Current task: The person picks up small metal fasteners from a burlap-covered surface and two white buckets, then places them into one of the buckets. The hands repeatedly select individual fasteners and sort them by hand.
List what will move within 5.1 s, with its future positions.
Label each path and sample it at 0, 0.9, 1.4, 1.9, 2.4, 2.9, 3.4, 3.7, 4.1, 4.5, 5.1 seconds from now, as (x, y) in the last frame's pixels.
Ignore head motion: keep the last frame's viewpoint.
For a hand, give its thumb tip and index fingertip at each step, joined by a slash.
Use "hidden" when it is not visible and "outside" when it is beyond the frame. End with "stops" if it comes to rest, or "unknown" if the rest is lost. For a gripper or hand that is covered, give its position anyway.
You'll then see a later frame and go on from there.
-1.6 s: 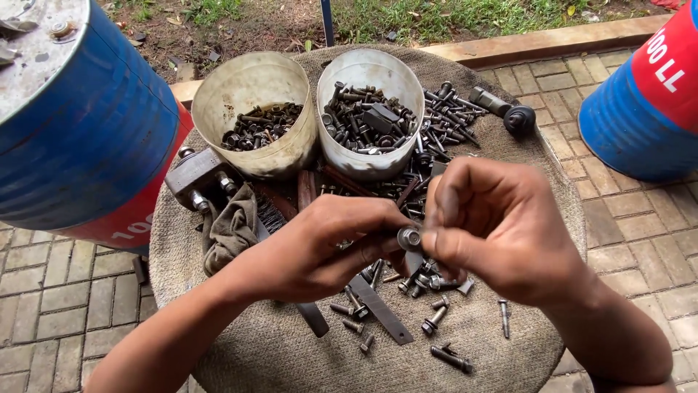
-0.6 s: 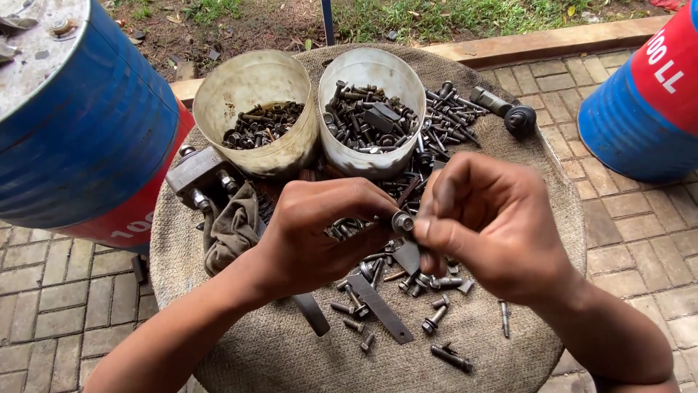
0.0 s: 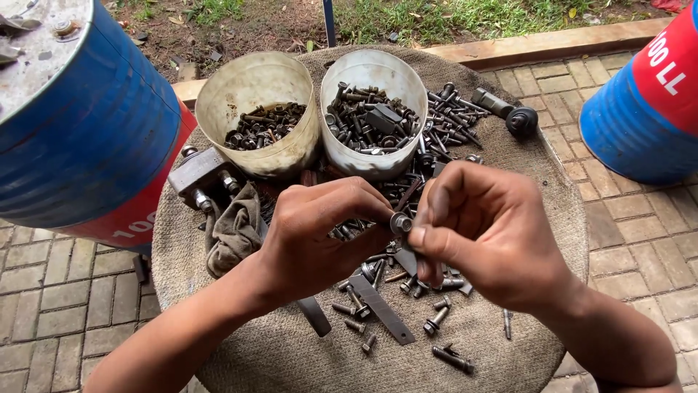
flanged steel bolt: (400, 224) (402, 224) (407, 221) (410, 222) (411, 223) (413, 226) (412, 236) (415, 244) (415, 249) (413, 249) (412, 270)
left hand: (399, 224)/(388, 223) (397, 228)/(389, 219) (403, 231)/(396, 215) (400, 229)/(402, 213) (400, 228)/(408, 213) (399, 232)/(412, 217) (398, 242)/(414, 235) (399, 249)/(412, 248) (403, 256)/(416, 254) (404, 253)/(411, 260) (403, 274)/(411, 285)
right hand: (405, 237)/(435, 232) (410, 230)/(443, 225) (415, 220)/(449, 217) (421, 217)/(457, 212) (423, 223)/(459, 223) (423, 229)/(465, 228) (421, 242)/(461, 241) (423, 246)/(464, 245) (424, 255)/(464, 244) (424, 246)/(467, 238) (420, 269)/(461, 262)

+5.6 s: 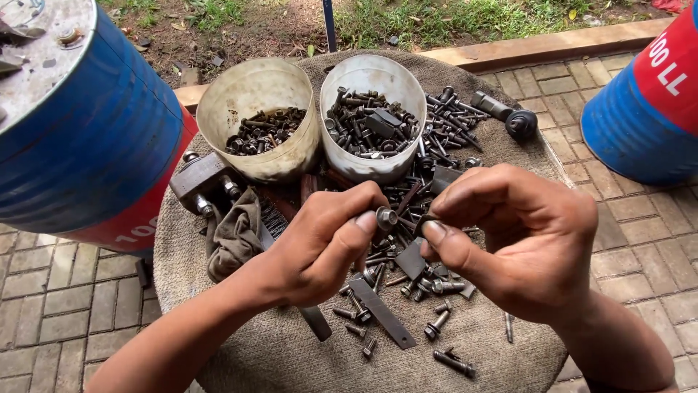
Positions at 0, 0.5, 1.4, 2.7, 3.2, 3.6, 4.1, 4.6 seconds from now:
flanged steel bolt: (386, 217) (396, 216) (389, 221) (396, 225) (375, 208) (372, 211) (387, 230) (402, 233)
small dark piece of sandpaper: (425, 223) (409, 225) hidden hidden (397, 211) (401, 209) (403, 213) (411, 218)
left hand: (375, 218)/(381, 234) (387, 222)/(369, 239) (374, 233)/(363, 243) (385, 243)/(374, 248) (389, 213)/(377, 216) (390, 220)/(390, 196) (390, 225)/(391, 211) (397, 236)/(402, 217)
right hand: (426, 231)/(440, 212) (411, 223)/(409, 222) (415, 197)/(411, 184) (408, 224)/(411, 219) (403, 213)/(405, 211) (411, 218)/(413, 217) (415, 216)/(418, 207) (414, 218)/(422, 212)

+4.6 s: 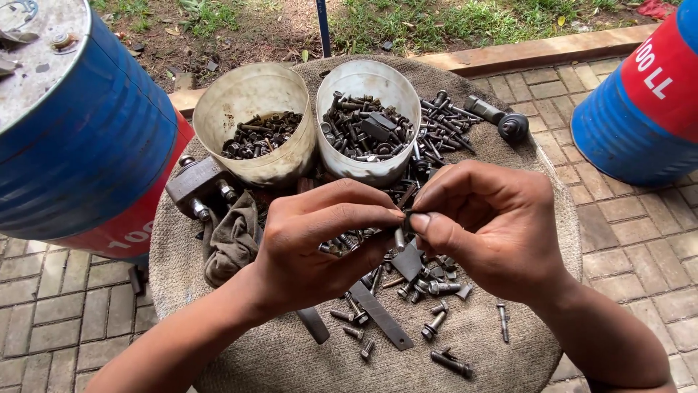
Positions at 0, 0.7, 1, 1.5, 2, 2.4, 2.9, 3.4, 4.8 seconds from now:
flanged steel bolt: (399, 234) (402, 239) (404, 241) (399, 236) (396, 240) (397, 241) (399, 246) (407, 251) (398, 227)
small dark piece of sandpaper: (408, 219) (417, 209) (421, 204) (408, 228) (407, 239) (412, 233) (421, 231) hidden hidden
left hand: (394, 237)/(400, 218) (400, 241)/(404, 231) (401, 246)/(402, 234) (399, 240)/(397, 229) (397, 246)/(399, 236) (398, 248)/(400, 237) (394, 245)/(404, 239) (401, 246)/(407, 241) (389, 218)/(386, 215)
right hand: (411, 220)/(419, 213) (412, 241)/(419, 237) (424, 198)/(437, 202) (412, 234)/(419, 227) (413, 248)/(424, 240) (419, 234)/(429, 229) (429, 231)/(436, 221) (417, 240)/(424, 236) (391, 238)/(399, 217)

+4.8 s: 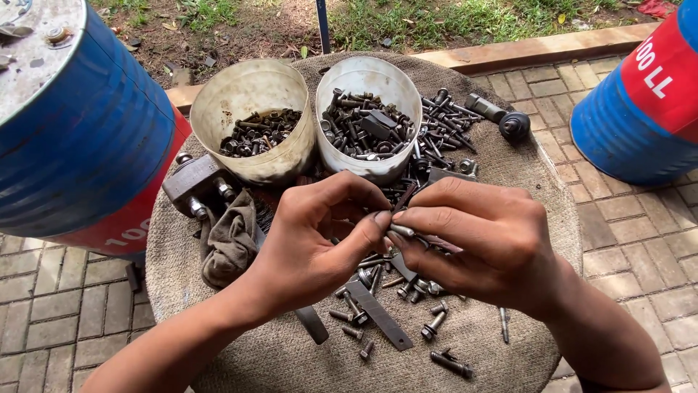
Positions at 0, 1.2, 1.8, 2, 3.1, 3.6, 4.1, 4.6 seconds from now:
flanged steel bolt: (400, 229) (419, 238) (423, 240) (420, 242) (418, 239) (412, 233) (419, 236) (414, 231)
left hand: (391, 220)/(389, 217) (405, 244)/(406, 233) (407, 250)/(407, 240) (406, 249)/(404, 240) (408, 244)/(404, 236) (409, 239)/(405, 228) (408, 238)/(414, 227) (400, 232)/(406, 222)
right hand: (394, 240)/(402, 219) (412, 227)/(417, 220) (414, 227)/(441, 219) (415, 232)/(442, 219) (416, 240)/(449, 236) (418, 231)/(417, 221) (421, 231)/(426, 225) (419, 230)/(426, 219)

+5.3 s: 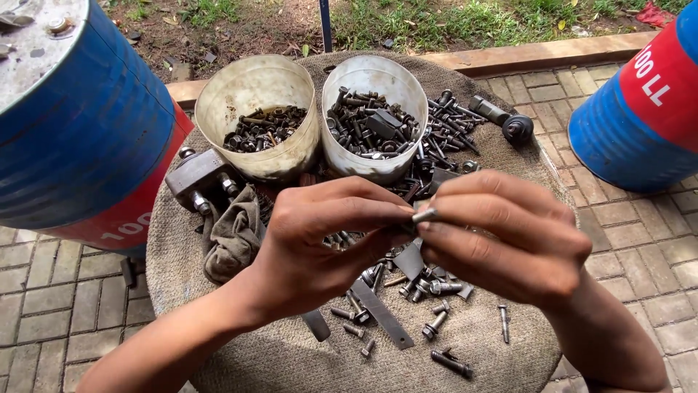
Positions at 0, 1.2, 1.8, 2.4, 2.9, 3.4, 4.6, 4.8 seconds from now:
flanged steel bolt: (422, 216) (407, 209) (411, 211) (411, 227) (417, 232) (418, 234) (412, 224) (415, 224)
small dark piece of sandpaper: hidden (421, 202) (420, 206) (406, 216) (412, 223) (410, 226) hidden hidden
left hand: (409, 234)/(413, 217) (400, 222)/(407, 203) (403, 216)/(409, 201) (403, 230)/(405, 209) (404, 236)/(413, 222) (401, 237)/(412, 228) (399, 240)/(408, 217) (405, 246)/(409, 224)
right hand: (417, 242)/(422, 226) (413, 219)/(429, 205) (433, 215)/(423, 208) (413, 231)/(412, 224) (410, 229)/(421, 224) (414, 228)/(421, 228) (425, 255)/(427, 244) (423, 250)/(422, 240)

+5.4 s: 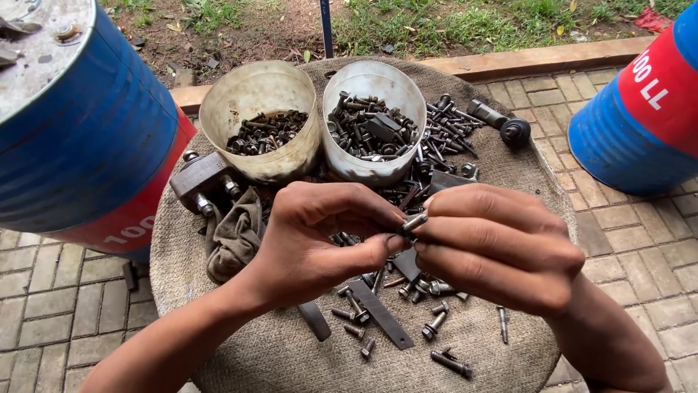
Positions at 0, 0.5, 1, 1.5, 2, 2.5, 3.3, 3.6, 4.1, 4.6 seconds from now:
flanged steel bolt: (413, 223) (412, 214) (407, 202) (413, 203) (415, 208) (417, 212) (413, 203) (414, 211) (410, 204) (409, 214)
small dark piece of sandpaper: hidden hidden hidden hidden hidden hidden (402, 208) (403, 217) (407, 217) (414, 190)
left hand: (403, 244)/(405, 224) (400, 235)/(402, 216) (394, 221)/(398, 202) (399, 211)/(405, 201) (405, 222)/(399, 209) (404, 229)/(395, 216) (395, 218)/(400, 185) (403, 224)/(399, 206) (405, 229)/(395, 208) (396, 215)/(408, 178)
right hand: (421, 259)/(424, 251) (414, 264)/(419, 252) (429, 216)/(435, 198) (408, 204)/(408, 195) (414, 201)/(418, 195) (416, 204)/(417, 200) (411, 214)/(414, 192) (406, 216)/(411, 203) (404, 214)/(407, 204) (418, 200)/(419, 184)

